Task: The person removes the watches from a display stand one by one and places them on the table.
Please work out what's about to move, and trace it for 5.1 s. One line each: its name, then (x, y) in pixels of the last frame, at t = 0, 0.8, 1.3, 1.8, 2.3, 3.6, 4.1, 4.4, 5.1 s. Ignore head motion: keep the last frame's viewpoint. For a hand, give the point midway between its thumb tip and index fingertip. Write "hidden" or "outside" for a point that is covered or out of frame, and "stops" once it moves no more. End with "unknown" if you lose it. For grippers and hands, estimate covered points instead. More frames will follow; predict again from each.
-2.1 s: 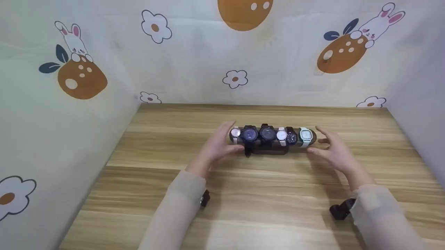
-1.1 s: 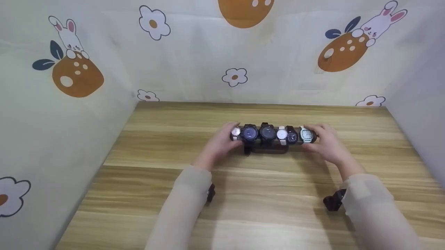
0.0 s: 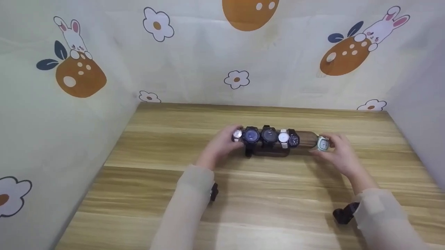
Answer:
mint green digital watch: (323, 144) (295, 170) (288, 175) stops
slim black watch: (293, 140) (293, 140) (293, 140) (293, 140) (293, 140) (295, 139) (299, 139) (305, 140) (320, 143)
right hand: (315, 146) (298, 172) (293, 177) (300, 170) (303, 166) (289, 141) (293, 142) (298, 141) (315, 145)

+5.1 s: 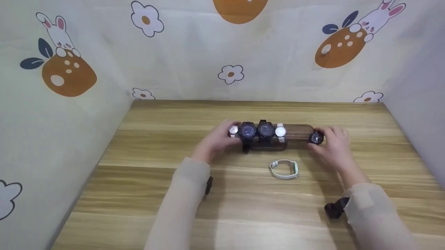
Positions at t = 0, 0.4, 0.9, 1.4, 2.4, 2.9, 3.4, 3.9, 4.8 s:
slim black watch: (316, 137) (316, 145) (307, 163) stops
right hand: (310, 139) (311, 147) (312, 164) (310, 167) (322, 156) (306, 135) (292, 133) (287, 134) (287, 133)

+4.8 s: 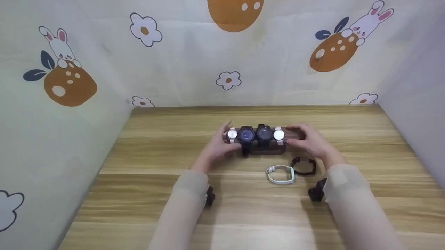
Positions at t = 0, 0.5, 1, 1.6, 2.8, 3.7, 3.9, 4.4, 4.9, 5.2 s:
small rose-gold watch with pale pink strap: (232, 135) (232, 135) (231, 134) (231, 133) (227, 134) (225, 147) (228, 148) (236, 159) (245, 167) (248, 168)
left hand: (233, 135) (232, 136) (231, 137) (232, 135) (226, 138) (225, 151) (228, 153) (236, 163) (246, 172) (250, 175)

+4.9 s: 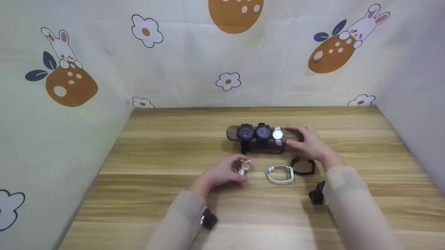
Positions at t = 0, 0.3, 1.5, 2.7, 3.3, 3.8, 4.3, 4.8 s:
small rose-gold watch with pale pink strap: (245, 167) (248, 168) (249, 171) (250, 171) stops
left hand: (245, 172) (250, 175) (248, 178) (246, 175) (245, 182) (248, 184) stops

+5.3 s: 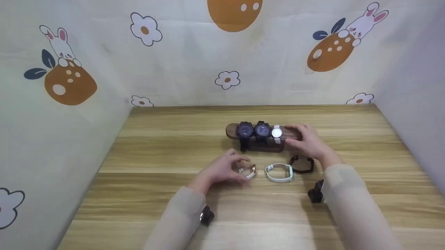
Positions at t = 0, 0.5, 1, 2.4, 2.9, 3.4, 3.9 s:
left hand: (246, 173) (241, 163) (238, 147) (243, 133) (244, 135) stops

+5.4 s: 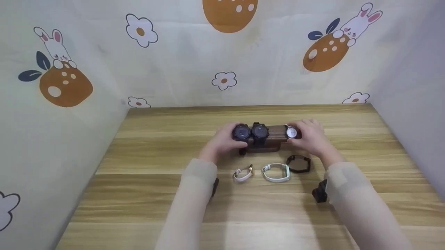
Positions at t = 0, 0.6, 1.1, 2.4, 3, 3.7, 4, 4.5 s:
round white-faced watch with white strap: (291, 132) (300, 132) (305, 132) (315, 156) (311, 169) (305, 186) (303, 188) (302, 189)
right hand: (286, 135) (294, 135) (299, 135) (320, 157) (316, 170) (311, 186) (309, 188) (308, 189)

